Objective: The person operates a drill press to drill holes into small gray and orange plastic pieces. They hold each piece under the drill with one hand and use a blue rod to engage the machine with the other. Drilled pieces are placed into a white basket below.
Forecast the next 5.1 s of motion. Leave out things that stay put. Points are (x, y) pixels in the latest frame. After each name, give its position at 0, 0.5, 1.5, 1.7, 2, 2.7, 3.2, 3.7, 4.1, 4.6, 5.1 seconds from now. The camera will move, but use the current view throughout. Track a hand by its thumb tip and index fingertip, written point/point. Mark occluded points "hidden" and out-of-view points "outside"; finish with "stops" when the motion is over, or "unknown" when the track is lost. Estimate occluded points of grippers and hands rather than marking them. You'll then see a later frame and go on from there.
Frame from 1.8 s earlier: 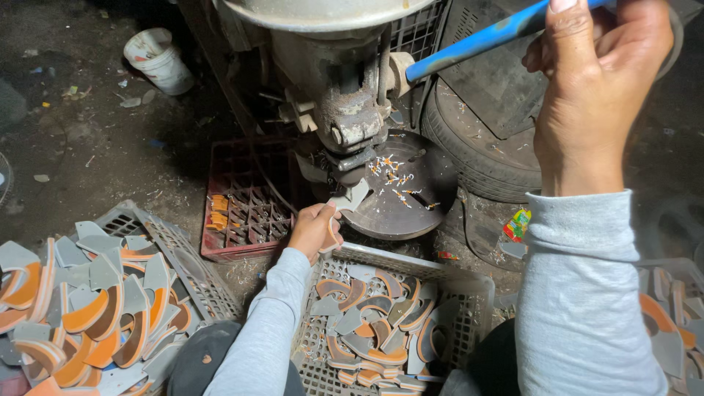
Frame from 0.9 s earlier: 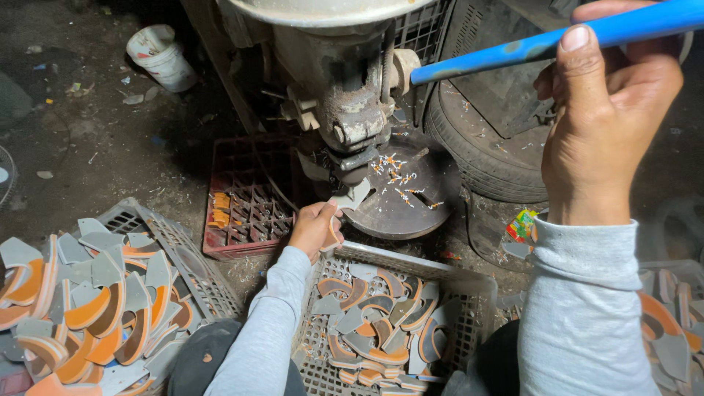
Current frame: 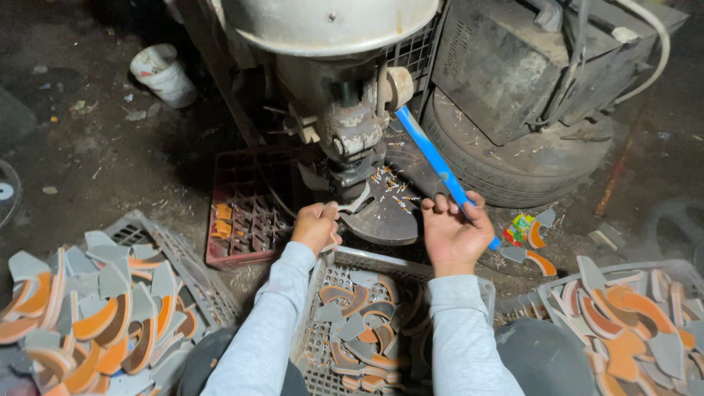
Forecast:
blue drill press lever: (442, 171) (509, 24) (559, 137) (563, 131) (554, 134) (549, 128) (557, 124) (550, 93) (546, 72) (541, 79) (538, 85)
gray and brown curved plastic piece: (348, 208) (346, 234) (54, 353) stops
beige-gray curved plastic piece: hidden hidden hidden hidden hidden (385, 290) (365, 283) (342, 244) (336, 236) (333, 230) (335, 230)
left hand: (335, 205)/(340, 218) (335, 238)/(336, 246) (326, 294)/(324, 284) (402, 320)/(411, 312) (420, 312)/(426, 309) (398, 314)/(408, 305) (363, 299)/(365, 288) (342, 254)/(346, 250) (334, 235)/(339, 237) (330, 229)/(337, 230) (331, 230)/(337, 230)
right hand: (470, 205)/(473, 198) outside (554, 129)/(562, 125) (560, 132)/(567, 126) (552, 132)/(557, 125) (551, 128)/(554, 118) (557, 121)/(562, 112) (547, 89)/(550, 89) (540, 56)/(545, 64) (540, 73)/(548, 71) (541, 81)/(546, 78)

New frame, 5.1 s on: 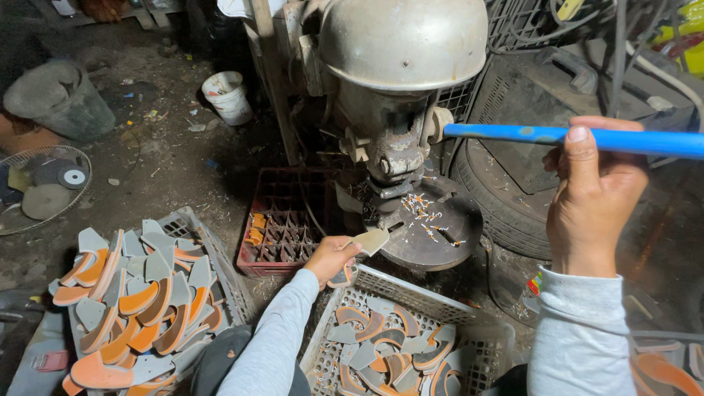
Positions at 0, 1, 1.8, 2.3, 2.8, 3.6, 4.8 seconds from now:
blue drill press lever: (572, 137) (497, 213) (588, 148) (578, 115) (571, 129) (527, 209) (593, 64)
beige-gray curved plastic piece: (363, 246) (362, 249) (364, 248) (376, 242) (376, 238) (377, 241) (375, 233)
left hand: (360, 246)/(365, 248) (360, 245)/(358, 259) (359, 247)/(362, 258) (367, 239)/(373, 250) (368, 238)/(372, 249) (369, 236)/(373, 249) (366, 231)/(371, 245)
right hand: (575, 134)/(579, 132) (520, 240)/(522, 227) (593, 143)/(590, 139) (583, 98)/(580, 105) (581, 124)/(581, 123) (550, 227)/(549, 213) (596, 40)/(592, 49)

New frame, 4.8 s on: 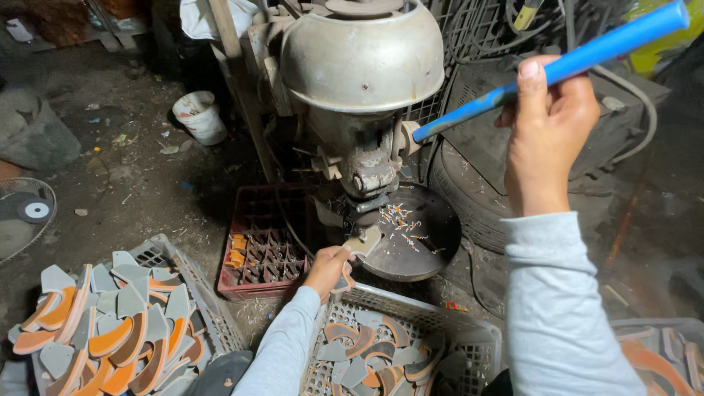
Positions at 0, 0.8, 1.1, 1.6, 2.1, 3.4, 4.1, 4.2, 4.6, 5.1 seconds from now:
blue drill press lever: (533, 79) (539, 126) (537, 132) (534, 145) (475, 220) (538, 95) (558, 155) (568, 152) (554, 158) (550, 88)
beige-gray curved plastic piece: (356, 247) (356, 244) (356, 244) (358, 242) (360, 244) (285, 291) (62, 362) stops
gray curved plastic piece with orange edge: (418, 364) (418, 364) (418, 364) (418, 364) (418, 364) (418, 364) (418, 364) (418, 364) (418, 361) (362, 287)
left hand: (347, 247)/(353, 260) (346, 245)/(351, 257) (345, 243)/(350, 256) (345, 243)/(350, 256) (347, 243)/(351, 256) (270, 301)/(271, 296) (387, 349)/(388, 339) (424, 376)/(423, 350) outside/(421, 363) (356, 285)/(360, 287)
right hand: (532, 58)/(531, 66) (531, 114)/(531, 114) (529, 120)/(530, 119) (531, 137)/(532, 138) (505, 239)/(503, 230) (531, 79)/(532, 86) (551, 144)/(551, 148) (554, 144)/(556, 144) (544, 151)/(547, 147) (535, 80)/(536, 82)

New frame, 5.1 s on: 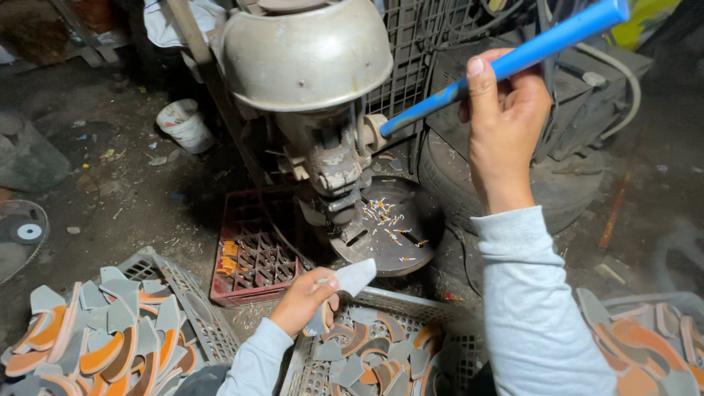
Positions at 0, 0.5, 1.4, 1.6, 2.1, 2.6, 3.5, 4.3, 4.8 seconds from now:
blue drill press lever: (492, 72) (482, 61) (475, 99) (480, 113) (480, 125) (481, 132) (482, 134) (481, 183) (429, 210)
gray curved plastic piece with orange edge: (343, 284) (327, 265) (327, 263) (327, 263) (326, 261) (327, 264) (326, 261) stops
left hand: (335, 283)/(340, 284) (319, 261)/(326, 268) (321, 257)/(331, 261) (320, 257)/(329, 262) (319, 256)/(327, 261) (320, 257)/(329, 261) (319, 256)/(328, 259) (321, 256)/(325, 269) (322, 255)/(325, 269)
right hand: (475, 64)/(479, 66) (467, 50)/(472, 56) (472, 85)/(476, 93) (475, 98)/(481, 106) (476, 113)/(482, 119) (475, 120)/(481, 124) (477, 125)/(483, 128) (496, 179)/(494, 179) (460, 229)/(450, 225)

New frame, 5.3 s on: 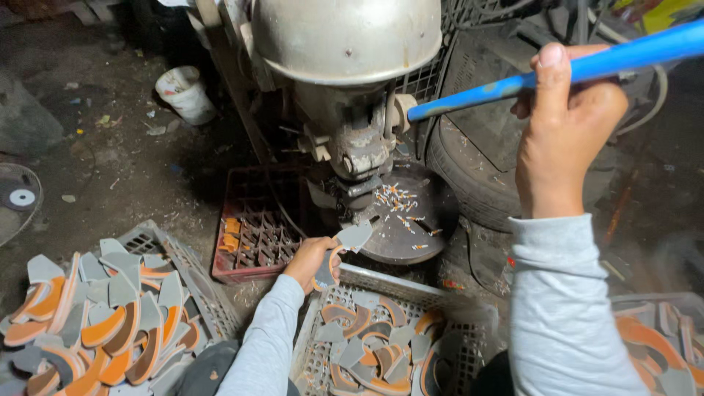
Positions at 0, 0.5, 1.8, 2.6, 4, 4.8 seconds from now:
blue drill press lever: (544, 78) (537, 82) (528, 94) (525, 95) (464, 199) (505, 47)
left hand: (333, 243)/(341, 251) (347, 236)/(350, 245) stops
right hand: (552, 50)/(542, 72) (549, 55)/(545, 74) (545, 70)/(542, 86) (546, 71)/(543, 87) (499, 221)/(487, 212) outside/(533, 26)

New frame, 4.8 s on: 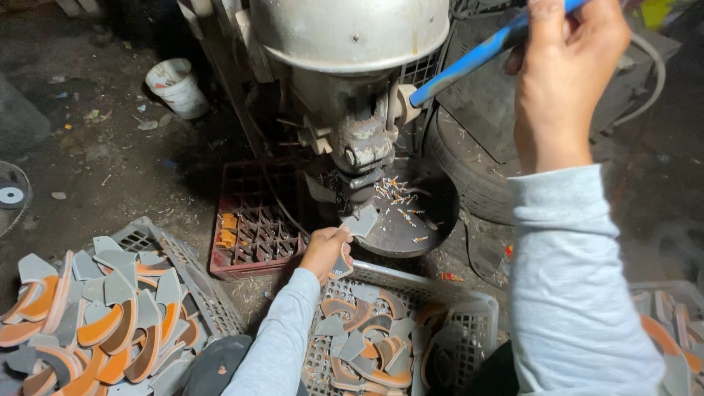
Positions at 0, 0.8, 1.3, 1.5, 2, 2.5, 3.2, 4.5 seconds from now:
blue drill press lever: (512, 33) (526, 67) (531, 99) (531, 103) (508, 180) (463, 194) (496, 52) (567, 135)
gray curved plastic piece with orange edge: (353, 229) (341, 221) (344, 221) (345, 221) (348, 223) (359, 225) (362, 296) (96, 354)
left hand: (346, 227)/(351, 239) (339, 220)/(344, 233) (341, 220)/(344, 234) (340, 220)/(345, 234) (342, 220)/(347, 233) (344, 222)/(348, 237) (343, 296)/(345, 300) (364, 336)/(365, 313)
right hand: outside/(542, 11) (550, 39)/(546, 54) (545, 78)/(542, 85) (549, 83)/(545, 90) (532, 182)/(526, 180) (498, 213)/(488, 208) (521, 23)/(528, 37) (551, 130)/(560, 120)

